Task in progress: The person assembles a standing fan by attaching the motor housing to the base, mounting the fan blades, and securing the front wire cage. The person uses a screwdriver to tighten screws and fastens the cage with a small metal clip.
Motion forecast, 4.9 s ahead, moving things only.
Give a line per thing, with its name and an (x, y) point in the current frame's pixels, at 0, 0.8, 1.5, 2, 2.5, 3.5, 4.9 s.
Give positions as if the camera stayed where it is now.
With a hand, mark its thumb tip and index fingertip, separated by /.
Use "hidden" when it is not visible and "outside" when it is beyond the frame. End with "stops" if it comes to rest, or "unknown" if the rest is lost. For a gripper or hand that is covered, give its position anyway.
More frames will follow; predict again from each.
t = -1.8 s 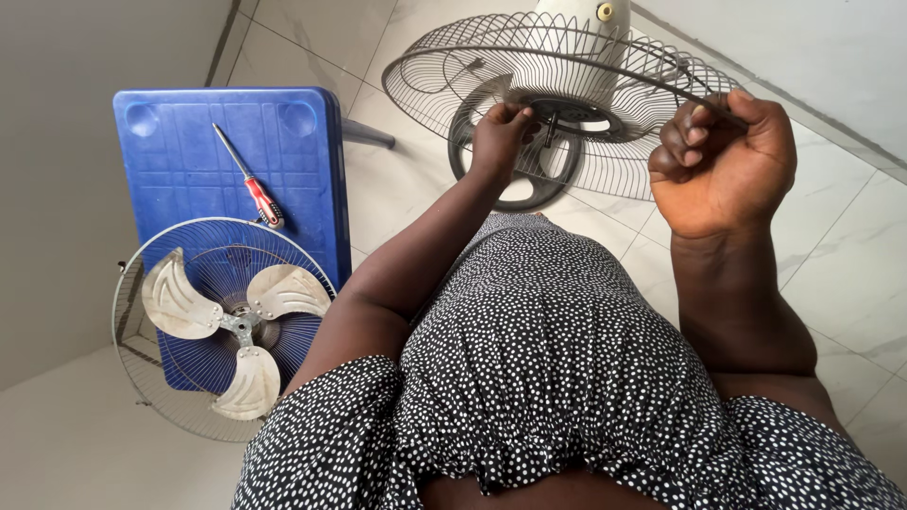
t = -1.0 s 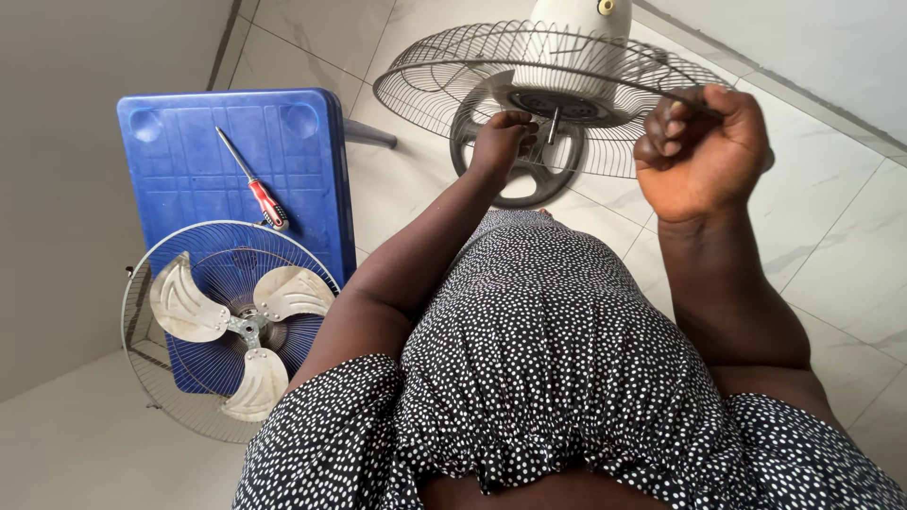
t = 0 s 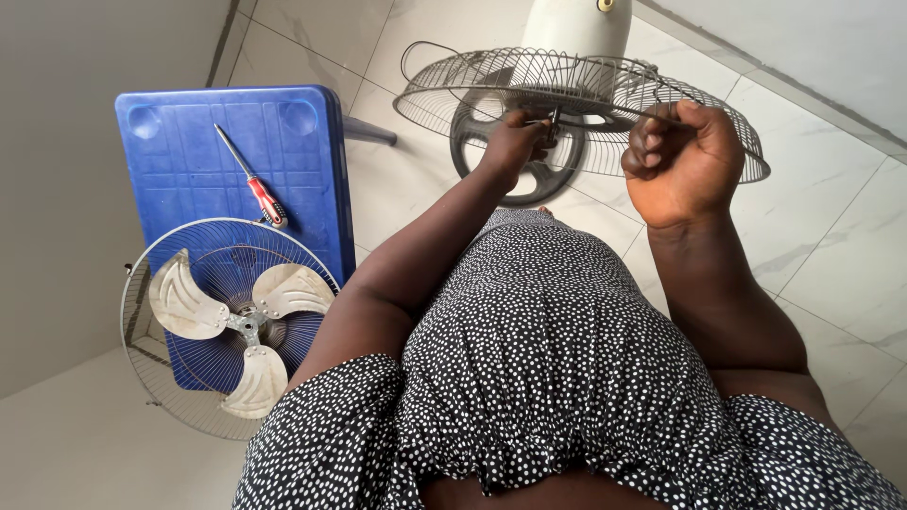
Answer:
dark wire fan grille: (574, 108) (571, 102) (568, 100) (579, 101) (602, 106) (592, 101) (596, 91)
left hand: (545, 123)/(547, 118) (535, 119)/(537, 117) (553, 107)/(558, 112) (555, 123)/(541, 123) (555, 71)/(584, 1) (533, 60)/(576, 8) (545, 64)/(586, 22)
right hand: (689, 107)/(666, 129) (679, 91)/(655, 112) (670, 86)/(644, 107) (692, 85)/(666, 108) (688, 97)/(663, 116) (598, 135)/(599, 130) (601, 106)/(610, 110)

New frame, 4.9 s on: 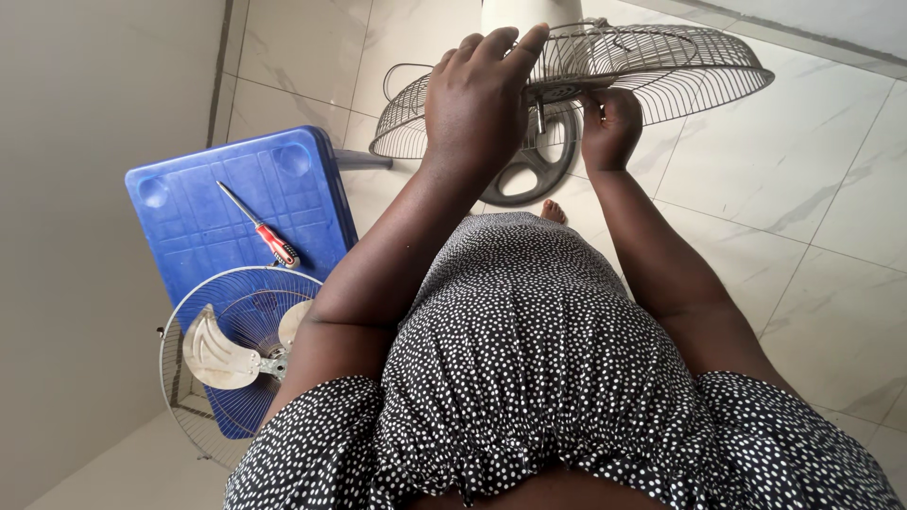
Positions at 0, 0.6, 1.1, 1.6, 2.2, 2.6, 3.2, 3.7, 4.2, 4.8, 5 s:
dark wire fan grille: (570, 85) (577, 90) (594, 81) (610, 88) (607, 85) (607, 86) (598, 82) stops
left hand: (507, 71)/(537, 24) (532, 90)/(556, 39) (610, 77)/(655, 5) (623, 78)/(676, 12) (636, 65)/(682, 2) (614, 74)/(677, 12) (610, 83)/(655, 12) (612, 76)/(660, 7) (596, 65)/(633, 14) (544, 86)/(586, 35) (547, 107)/(585, 43)
right hand: (583, 96)/(592, 99) (584, 96)/(588, 110) (610, 89)/(600, 83) (597, 89)/(598, 87) (593, 90)/(594, 90) (593, 99)/(595, 99) (603, 91)/(613, 110) (611, 89)/(616, 100) (600, 91)/(611, 102) (598, 86)/(619, 105) (600, 85)/(618, 99)

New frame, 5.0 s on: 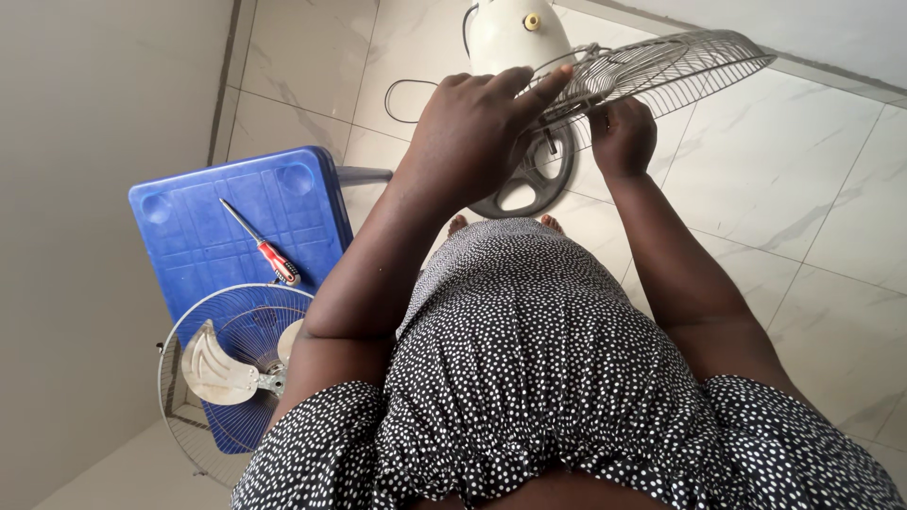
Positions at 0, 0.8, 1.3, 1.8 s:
dark wire fan grille: (581, 96) (598, 101) stops
white fan motor housing: (519, 38) (526, 62) (533, 69) (536, 74)
left hand: (530, 123)/(565, 64) (554, 180)/(581, 94) (549, 212)/(566, 118) (563, 237)/(571, 126)
right hand: (585, 102)/(603, 117) (598, 92)/(619, 111) (605, 90)/(610, 96) (602, 90)/(617, 100)

